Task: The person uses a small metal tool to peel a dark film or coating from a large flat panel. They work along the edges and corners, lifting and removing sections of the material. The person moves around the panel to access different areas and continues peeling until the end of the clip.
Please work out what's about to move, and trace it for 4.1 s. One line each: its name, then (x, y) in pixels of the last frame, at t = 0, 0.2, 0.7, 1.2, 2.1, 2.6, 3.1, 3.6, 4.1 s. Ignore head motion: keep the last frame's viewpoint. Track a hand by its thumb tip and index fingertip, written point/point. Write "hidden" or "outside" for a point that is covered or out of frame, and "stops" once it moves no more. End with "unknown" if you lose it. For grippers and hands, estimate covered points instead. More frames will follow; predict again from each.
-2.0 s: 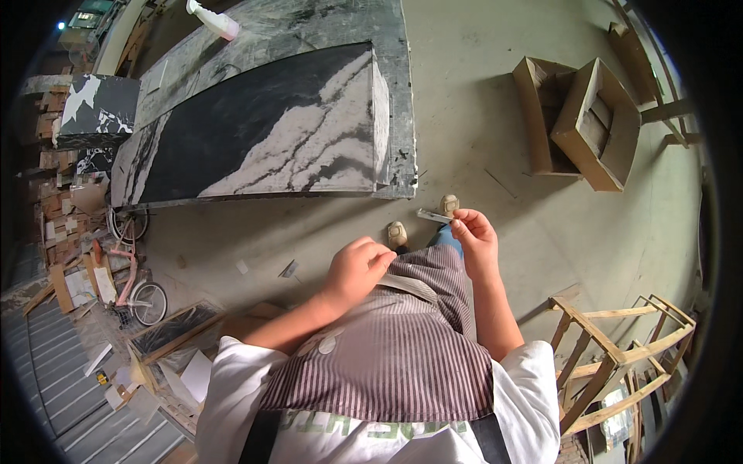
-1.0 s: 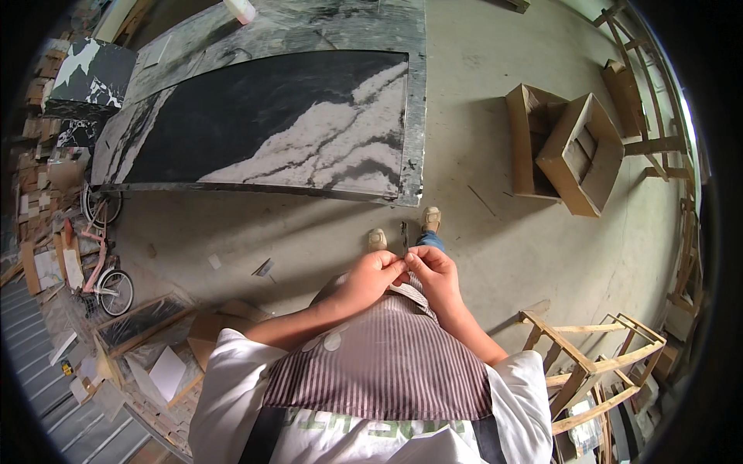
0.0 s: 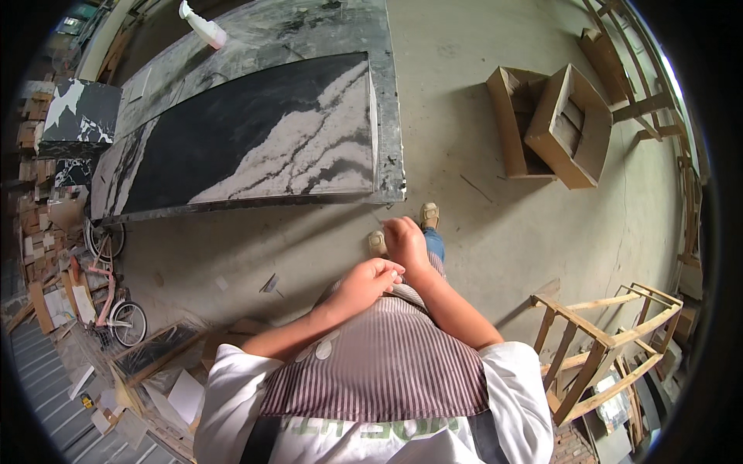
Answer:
thin metal scraper blade: (381, 223) (405, 197) (405, 217) (408, 216) (404, 198) (400, 211) (405, 236) (393, 227) (379, 194)
left hand: (394, 272)/(401, 270) (386, 274)/(393, 274) (389, 272)/(398, 270) (389, 271)/(397, 270) (383, 273)/(391, 274) (386, 275)/(393, 276) (374, 250)/(378, 241) (378, 236)/(372, 229) (375, 202)/(365, 198)
right hand: (394, 228)/(392, 222) (402, 210)/(404, 212) (404, 226)/(405, 229) (407, 224)/(407, 229) (402, 205)/(401, 210) (402, 217)/(402, 224) (417, 239)/(416, 235) (410, 224)/(406, 210) (407, 195)/(405, 191)

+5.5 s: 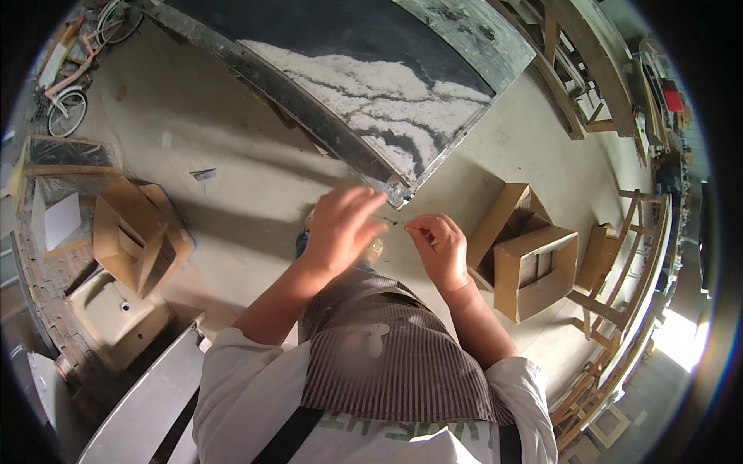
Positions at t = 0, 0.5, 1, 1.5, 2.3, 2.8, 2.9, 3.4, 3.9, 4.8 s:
thin metal scraper blade: (401, 225) (428, 229) (460, 254) (518, 232) (507, 49) (449, 6) outside outside outside outside
left hand: (380, 226)/(381, 199) (361, 238)/(364, 224) (425, 258)/(428, 250) (480, 256)/(471, 241) (530, 154)/(522, 148) (523, 93)/(518, 96) (523, 75)/(517, 76) (513, 84)/(496, 86) outside outside
right hand: (412, 229)/(413, 226) (444, 238)/(447, 237) (473, 255)/(477, 254) (531, 246)/(530, 248) (529, 56)/(528, 57) (470, 3)/(468, 2) outside outside outside outside

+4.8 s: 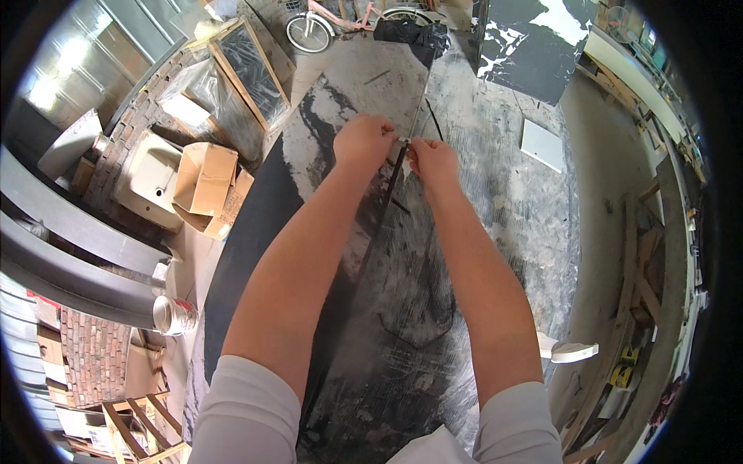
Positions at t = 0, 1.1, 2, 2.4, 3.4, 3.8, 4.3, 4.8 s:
thin metal scraper blade: (403, 139) (401, 150) (396, 164) (388, 195) (370, 255) (362, 284) (344, 320) (330, 348)
left hand: (390, 135)/(386, 131) (387, 140)/(383, 138) (381, 166)/(378, 165) (374, 191)/(370, 188) (353, 250)/(350, 249) (342, 283)/(341, 281) (327, 324)/(325, 320) (312, 356)/(311, 350)
right hand: (412, 137)/(407, 148) (408, 147)/(409, 152) (404, 174)/(405, 179) (398, 195)/(399, 201) (381, 251)/(383, 253) (371, 281)/(375, 280) (359, 313)/(362, 314) (345, 340)/(348, 339)

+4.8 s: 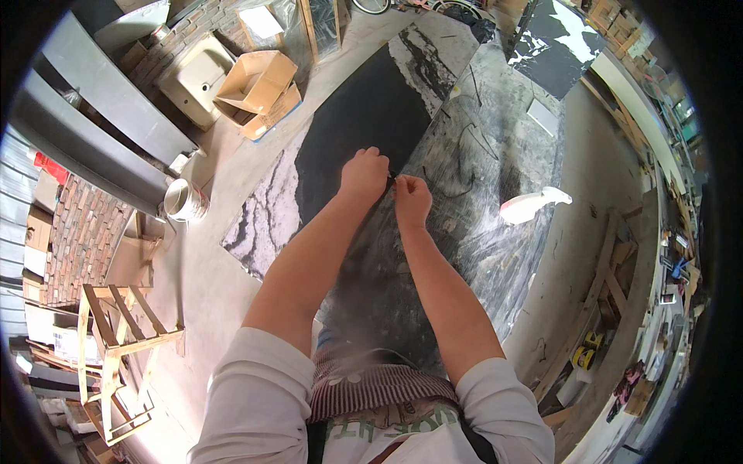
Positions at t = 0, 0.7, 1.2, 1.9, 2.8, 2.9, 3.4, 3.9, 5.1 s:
thin metal scraper blade: (392, 176) (372, 207) (356, 234) (336, 271) (332, 288) (333, 289) (327, 293) (317, 294) hidden
left hand: (384, 170)/(382, 170) (363, 204)/(360, 201) (346, 231)/(343, 229) (324, 267)/(320, 268) (320, 283)/(319, 281) (321, 284)/(320, 282) (314, 289)/(315, 287) (301, 288)/(304, 286) (261, 272)/(263, 271)
right hand: (402, 176)/(401, 180) (382, 206)/(383, 209) (366, 234)/(367, 237) (344, 271)/(346, 273) (339, 293)/(343, 294) (338, 296)/(344, 297) (331, 300)/(336, 306) (320, 302)/(325, 305) (350, 358)/(353, 359)

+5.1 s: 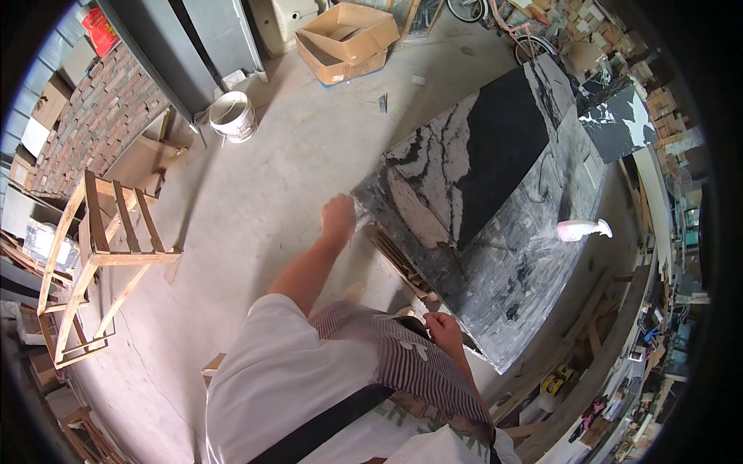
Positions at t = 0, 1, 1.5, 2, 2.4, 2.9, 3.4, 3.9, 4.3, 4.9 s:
thin metal scraper blade: hidden (352, 215) hidden hidden hidden hidden hidden (387, 244) (420, 262) (486, 260)
left hand: (347, 207)/(348, 207) (347, 223)/(343, 228) (358, 223)/(358, 226) (360, 235)/(357, 238) (371, 222)/(370, 226) (363, 240)/(365, 244) (371, 241)/(365, 248) (375, 251)/(375, 254) (395, 276)/(399, 263) (460, 235)/(462, 244)
right hand: (427, 316)/(423, 318) (427, 319)/(424, 320) (422, 314)/(419, 316) (424, 320)/(421, 321) (425, 318)/(421, 319) (414, 303)/(414, 308) (416, 305)/(413, 309) (415, 302)/(412, 302) (444, 271)/(444, 254) (503, 268)/(505, 267)

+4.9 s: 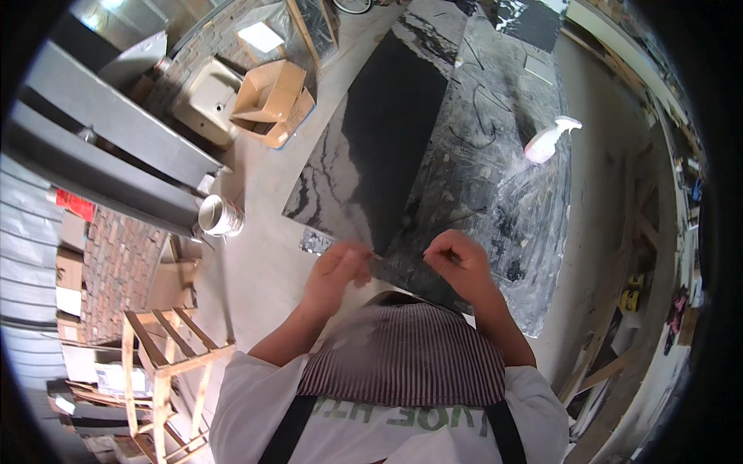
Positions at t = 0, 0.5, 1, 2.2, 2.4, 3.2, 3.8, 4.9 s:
thin metal scraper blade: (403, 256) (458, 181) (457, 123) (458, 64) (451, 58) (445, 51) (444, 59) (434, 83)
left hand: (356, 251)/(368, 255) (419, 230)/(421, 230) (449, 122)/(446, 113) (456, 57)/(452, 57) (449, 51)/(446, 50) (447, 44)/(441, 44) (445, 53)/(440, 52) (435, 74)/(431, 74)
right hand: (428, 254)/(430, 252) (474, 194)/(470, 197) (466, 135)/(462, 137) (461, 69)/(460, 67) (453, 63)/(453, 63) (447, 55)/(445, 56) (444, 65)/(442, 66) (434, 89)/(432, 89)

